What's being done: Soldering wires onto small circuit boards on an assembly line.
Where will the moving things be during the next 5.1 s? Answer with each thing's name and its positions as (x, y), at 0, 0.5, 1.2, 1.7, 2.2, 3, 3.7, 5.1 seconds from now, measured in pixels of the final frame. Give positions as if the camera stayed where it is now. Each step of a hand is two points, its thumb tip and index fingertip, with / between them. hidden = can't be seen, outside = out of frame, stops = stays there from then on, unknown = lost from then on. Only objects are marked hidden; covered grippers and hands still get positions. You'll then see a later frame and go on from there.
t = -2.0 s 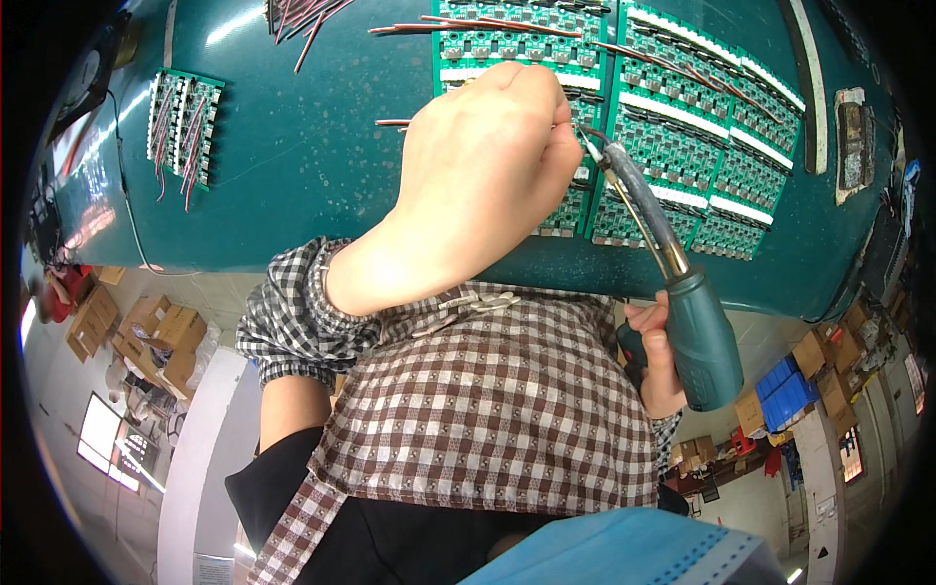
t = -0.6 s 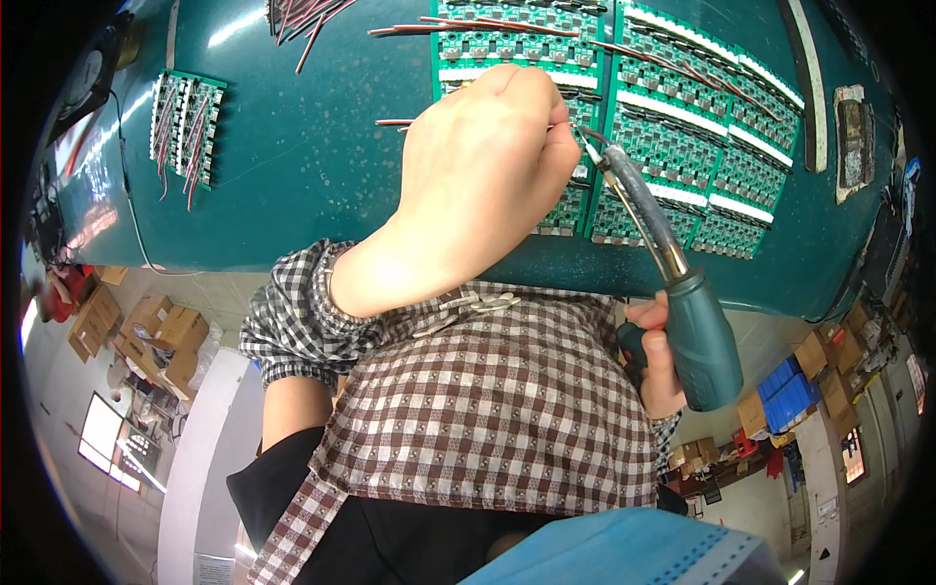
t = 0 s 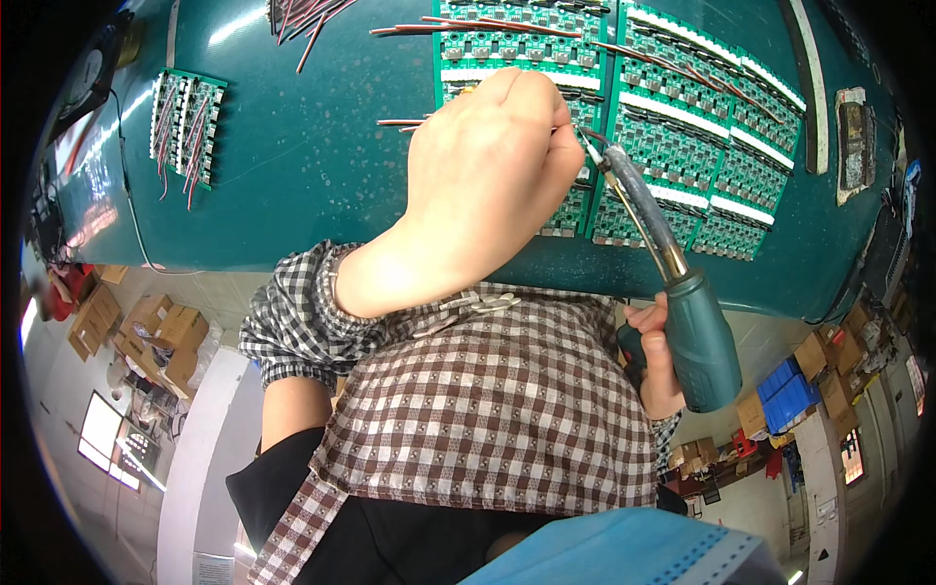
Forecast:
green soldering gun: (690, 301) (689, 302) (702, 309) (701, 306) (693, 303) (732, 301) (796, 296) (779, 287)
short red and white wire: (565, 127) (564, 127) (560, 125) (555, 128) (554, 127) (543, 126) (347, 52) (496, 179)
left hand: (552, 125)/(547, 121) (551, 126)/(547, 120) (547, 125)/(543, 119) (540, 130)/(537, 121) (538, 129)/(536, 120) (531, 127)/(524, 118) (325, 68)/(312, 70) (491, 183)/(492, 173)
right hand: (640, 334)/(655, 286) (637, 336)/(653, 288) (651, 344)/(666, 292) (631, 342)/(677, 291) (626, 339)/(670, 290) (694, 337)/(699, 282) (774, 323)/(765, 282) (759, 327)/(744, 267)

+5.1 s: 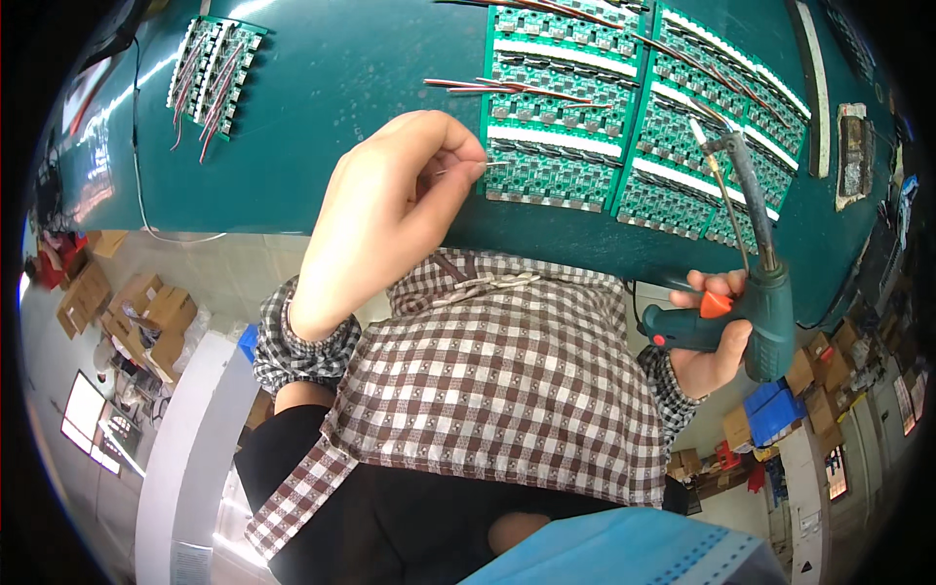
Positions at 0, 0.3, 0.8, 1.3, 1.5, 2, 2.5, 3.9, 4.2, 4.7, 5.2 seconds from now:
green soldering gun: (769, 292) (776, 302) (774, 296) (792, 237) (766, 236) (730, 278) (661, 287) (643, 277) stops
large green circuit board panel array: (679, 139) (679, 139) (612, 117) (592, 112) (549, 108) stops
short red and white wire: (471, 167) (610, 168) (525, 101) (490, 105) (435, 103) (437, 98) (451, 98) stops
left hand: (466, 171)/(467, 161) (587, 166)/(596, 153) (524, 98)/(523, 88) (499, 107)/(492, 96) (455, 101)/(446, 96) (439, 98)/(435, 90) (451, 100)/(441, 88) (456, 100)/(449, 88) stops
right hand: (747, 333)/(733, 270) (750, 338)/(741, 273) (743, 332)/(755, 262) (785, 275)/(767, 202) (763, 276)/(746, 197) (699, 336)/(702, 248) (610, 331)/(623, 265) (565, 320)/(611, 267) stops

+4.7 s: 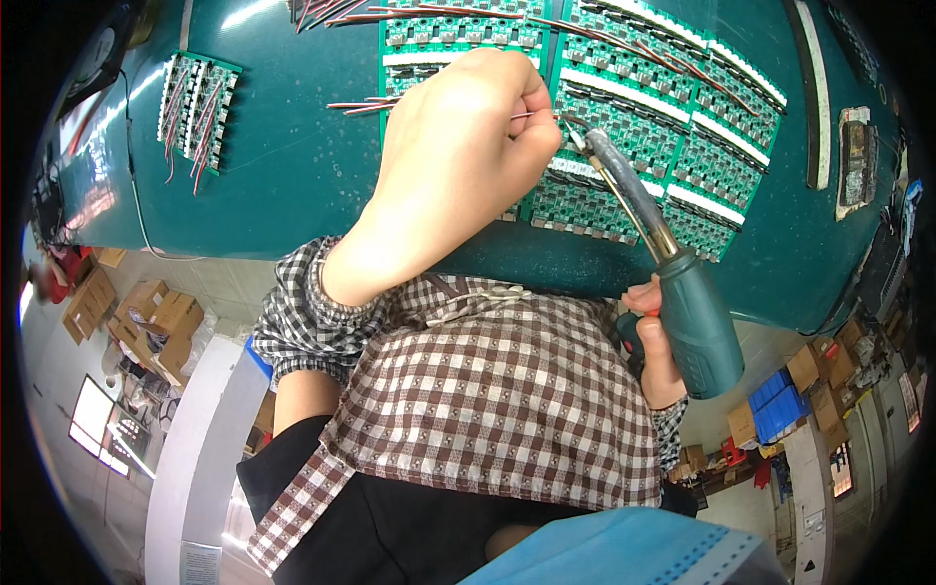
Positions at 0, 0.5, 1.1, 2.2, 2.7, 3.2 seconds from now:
right hand: (616, 323)/(657, 272) (615, 323)/(657, 274) (616, 323)/(654, 278) (614, 324)/(658, 273) (612, 323)/(662, 271) (640, 323)/(655, 280)

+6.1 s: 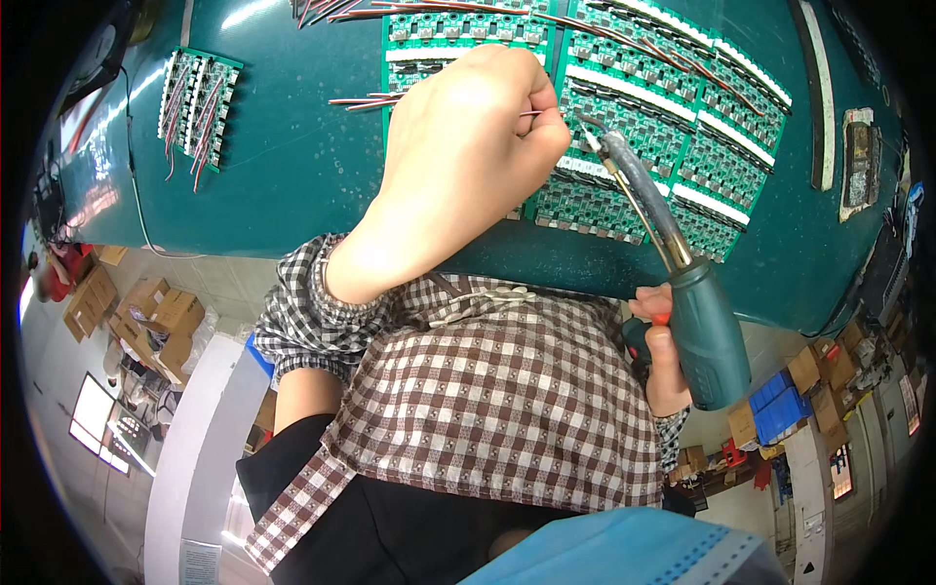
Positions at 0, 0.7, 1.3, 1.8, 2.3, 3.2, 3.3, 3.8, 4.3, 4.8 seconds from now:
green soldering gun: (698, 294) (694, 290) (691, 289) (691, 289) (695, 294) (745, 299) (748, 289) (755, 289) (776, 292) (772, 295)
right hand: (644, 331)/(661, 280) (642, 328)/(660, 280) (621, 328)/(667, 277) (620, 327)/(667, 277) (644, 329)/(662, 282) (707, 332)/(711, 278) (714, 326)/(715, 274) (717, 323)/(724, 273) (738, 318)/(743, 278) (737, 325)/(739, 282)

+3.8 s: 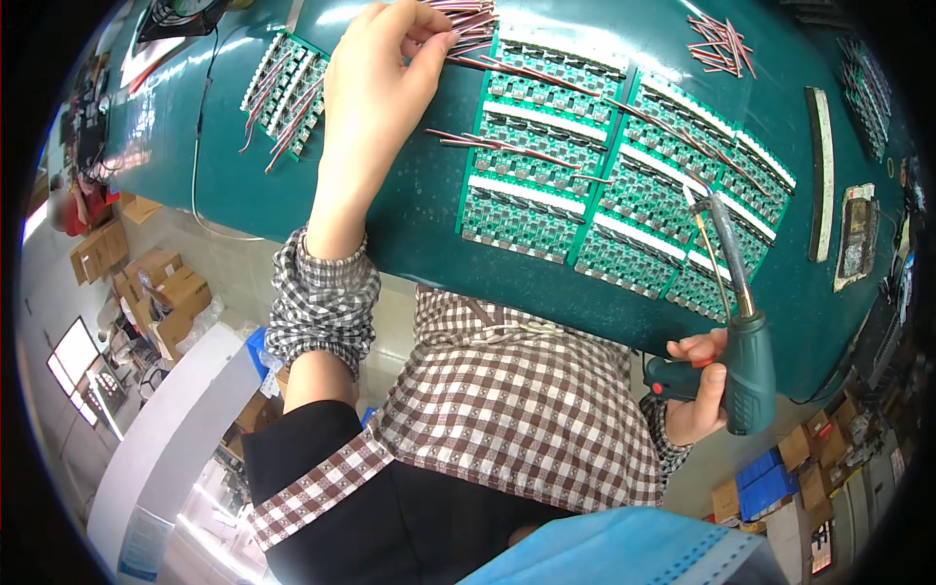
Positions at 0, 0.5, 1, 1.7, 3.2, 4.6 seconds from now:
green soldering gun: (747, 339) (766, 343) (762, 346) (757, 347) (738, 342) (707, 347)
short red and white wire: hidden hidden (683, 31) (677, 76) (599, 186) (595, 175)
left hand: (453, 39)/(448, 24) (663, 33)/(655, 21) (672, 16)/(652, 6) (671, 71)/(657, 64) (582, 175)/(597, 170) (597, 174)/(594, 165)
right hand: (714, 367)/(722, 328) (732, 364)/(738, 332) (731, 369)/(735, 335) (730, 366)/(729, 334) (712, 372)/(704, 330) (668, 373)/(676, 335)

